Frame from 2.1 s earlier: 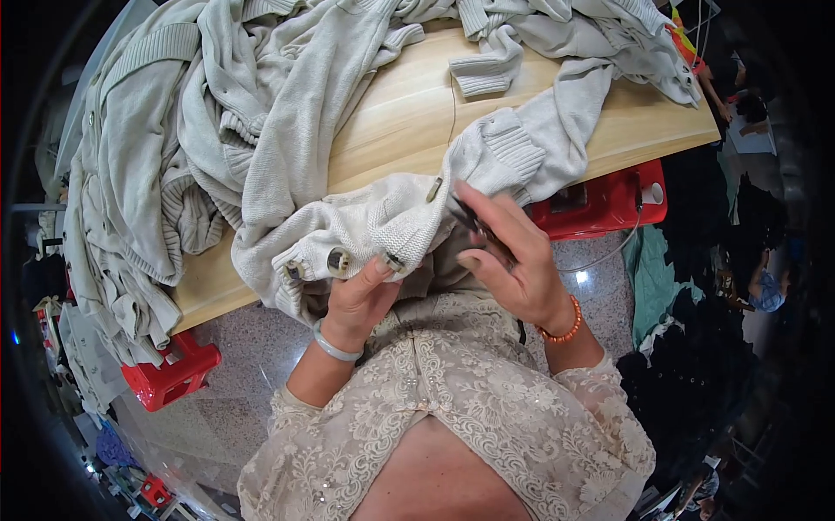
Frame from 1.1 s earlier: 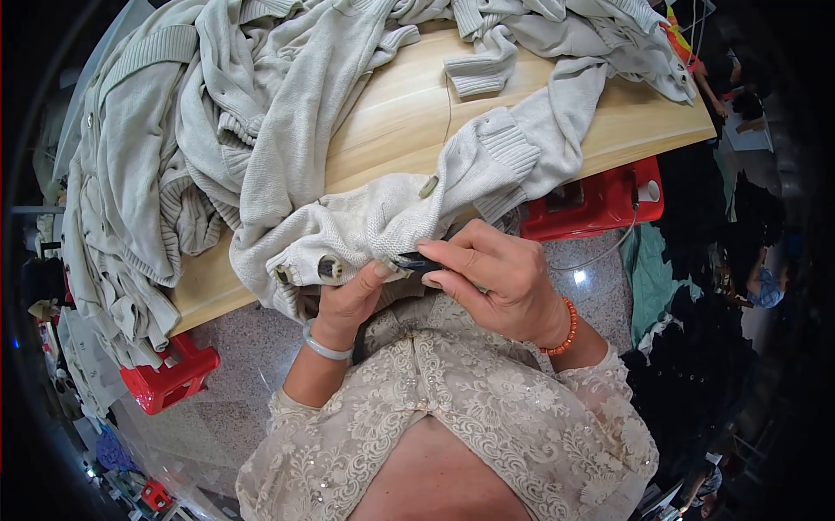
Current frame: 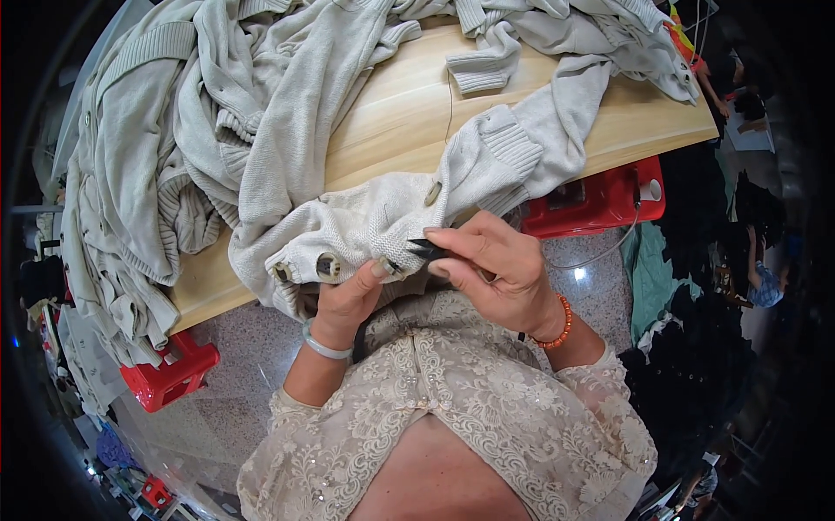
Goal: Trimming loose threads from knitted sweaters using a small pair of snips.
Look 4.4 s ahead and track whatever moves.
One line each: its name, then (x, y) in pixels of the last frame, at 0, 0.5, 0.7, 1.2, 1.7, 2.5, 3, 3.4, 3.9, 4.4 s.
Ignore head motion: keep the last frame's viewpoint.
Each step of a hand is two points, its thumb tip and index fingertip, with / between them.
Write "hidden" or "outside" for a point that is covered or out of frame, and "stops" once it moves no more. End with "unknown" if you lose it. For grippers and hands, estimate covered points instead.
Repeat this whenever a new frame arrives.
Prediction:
small black thread snips: (431, 250) (420, 264) (414, 266) (429, 247) (444, 212) (422, 254) (407, 284) (407, 285) (403, 285) (409, 280)
right hand: (444, 266)/(436, 232) (436, 279)/(424, 243) (436, 279)/(422, 249) (444, 259)/(432, 232) (449, 233)/(453, 198) unknown

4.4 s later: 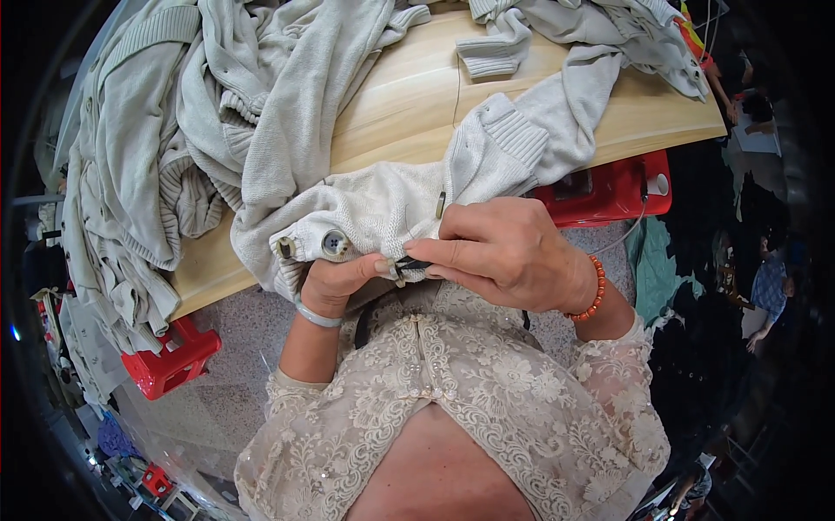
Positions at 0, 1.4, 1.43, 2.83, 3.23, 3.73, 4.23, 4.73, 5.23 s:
small black thread snips: (415, 264) (488, 157) (490, 162) (440, 232) (438, 231) (430, 226) (441, 226) (431, 225) (424, 230)
light grey buttoned knit sweater: (372, 210) (367, 177) (370, 179) (384, 184) stops
left hand: (378, 262)/(380, 196) (331, 206)/(375, 179) (348, 212)/(397, 188) (374, 221)/(397, 195) (380, 221)/(401, 196) (379, 220)/(400, 196) (375, 219)/(402, 196) (378, 225)/(406, 201) (379, 227)/(404, 202)
right hand: (444, 269)/(427, 248) (447, 166)/(468, 173) (446, 167)/(467, 175) (446, 251)/(448, 210) (445, 249)/(446, 208) (442, 245)/(443, 203) (449, 245)/(450, 206) (445, 241)/(444, 200) (444, 248)/(433, 207)

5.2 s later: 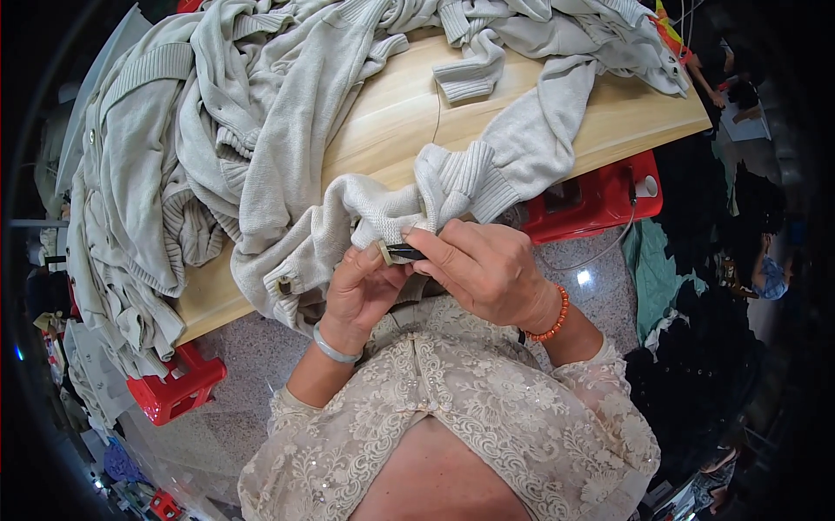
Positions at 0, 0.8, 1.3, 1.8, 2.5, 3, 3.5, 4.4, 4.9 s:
small black thread snips: (408, 251) (410, 251) (410, 252) (409, 253) (414, 251) (427, 242) (442, 241) (479, 190) (408, 200)
light grey buttoned knit sweater: (372, 210) (373, 209) (372, 209) (371, 208) (373, 210) (372, 207) (375, 208) (347, 219) (324, 215)
left hand: (368, 251)/(391, 226) (369, 247)/(393, 229) (372, 249)/(391, 231) (372, 246)/(389, 231) (373, 246)/(389, 219) (368, 242)/(396, 219) (379, 249)/(394, 223) (261, 256)/(273, 216) (252, 243)/(272, 203)
right hand: (429, 267)/(414, 229) (431, 265)/(420, 229) (431, 267)/(422, 228) (432, 267)/(417, 230) (437, 265)/(424, 232) (438, 255)/(433, 218) (424, 242)/(426, 234) (481, 192)/(477, 172) (411, 211)/(390, 185)

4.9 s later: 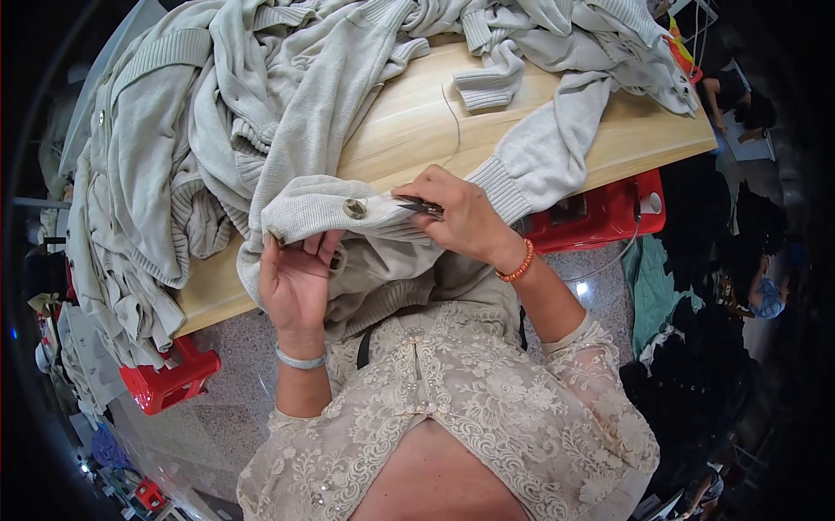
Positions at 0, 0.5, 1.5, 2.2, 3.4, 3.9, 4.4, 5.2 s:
small black thread snips: (420, 206) (488, 226) (477, 204) (466, 263) (449, 260) (504, 232) (524, 178) (481, 223)
light grey buttoned knit sweater: (337, 216) (374, 218) (383, 223) (378, 219) (386, 220) (384, 220) (375, 221) (374, 223)
left hand: (261, 240)/(284, 200) (396, 243)/(416, 224) (403, 254)/(402, 204) (386, 252)/(400, 215) (396, 251)/(415, 236) (401, 250)/(410, 218) (388, 256)/(395, 211) (394, 265)/(387, 208)
right hand: (422, 217)/(404, 189) (481, 225)/(467, 205) (490, 215)/(476, 184) (465, 281)/(463, 236) (464, 273)/(457, 243) (479, 249)/(485, 195) (528, 185)/(525, 175) (466, 220)/(465, 204)

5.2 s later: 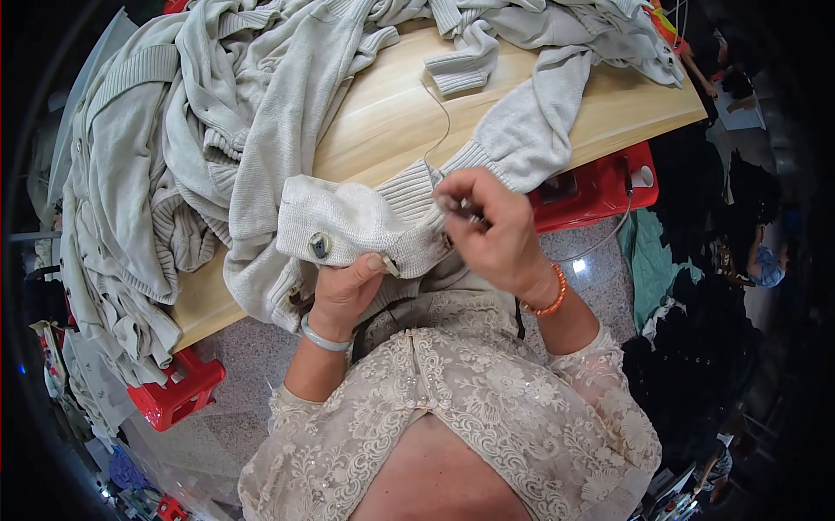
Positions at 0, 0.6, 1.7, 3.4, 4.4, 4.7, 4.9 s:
small black thread snips: (465, 211) (420, 262) (411, 258) (445, 229) (444, 240) (456, 241) (454, 239)
left hand: (378, 262)/(368, 204) (367, 260)/(365, 207) (374, 257)/(366, 207) (365, 247)/(393, 217) (334, 234)/(361, 205) (351, 258)/(373, 216) (353, 266)/(376, 217)
right hand: (448, 210)/(446, 193) (430, 278)/(416, 235) (429, 271)/(417, 239) (418, 232)/(426, 221) (414, 250)/(422, 238) (419, 246)/(427, 231) (420, 243)/(428, 226)

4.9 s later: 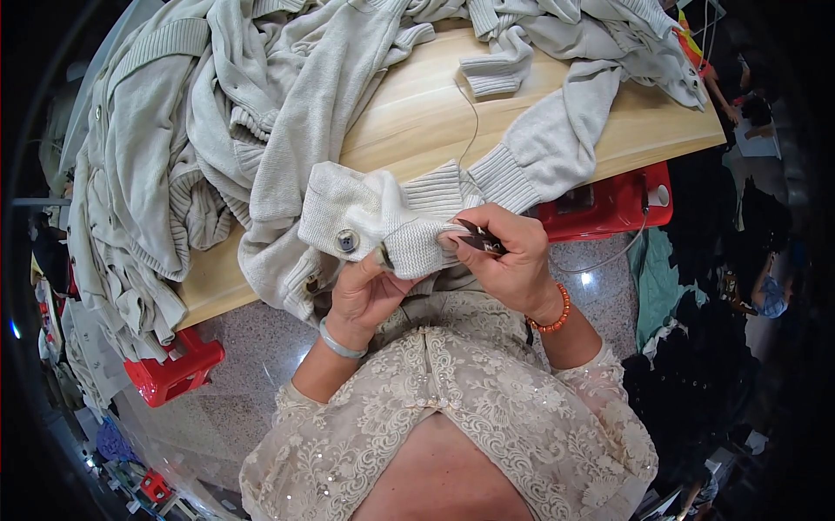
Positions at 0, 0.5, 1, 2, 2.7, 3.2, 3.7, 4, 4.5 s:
small black thread snips: (480, 240) (445, 248) (414, 258) (417, 260) (416, 262) (443, 183) (471, 180) (455, 203) (436, 201)
left hand: (375, 257)/(400, 211) (371, 250)/(400, 207) (381, 253)/(383, 207) (384, 255)/(389, 208) (385, 256)/(389, 208) (384, 262)/(389, 204) (378, 250)/(378, 198) (362, 224)/(379, 196) (421, 264)/(426, 244)
right hand: (447, 240)/(455, 224) (445, 265)/(434, 215) (443, 265)/(418, 239) (440, 270)/(423, 247) (443, 272)/(423, 244) (455, 188)/(448, 170) (450, 191)/(437, 184) (423, 228)/(431, 225) (412, 212)/(435, 206)

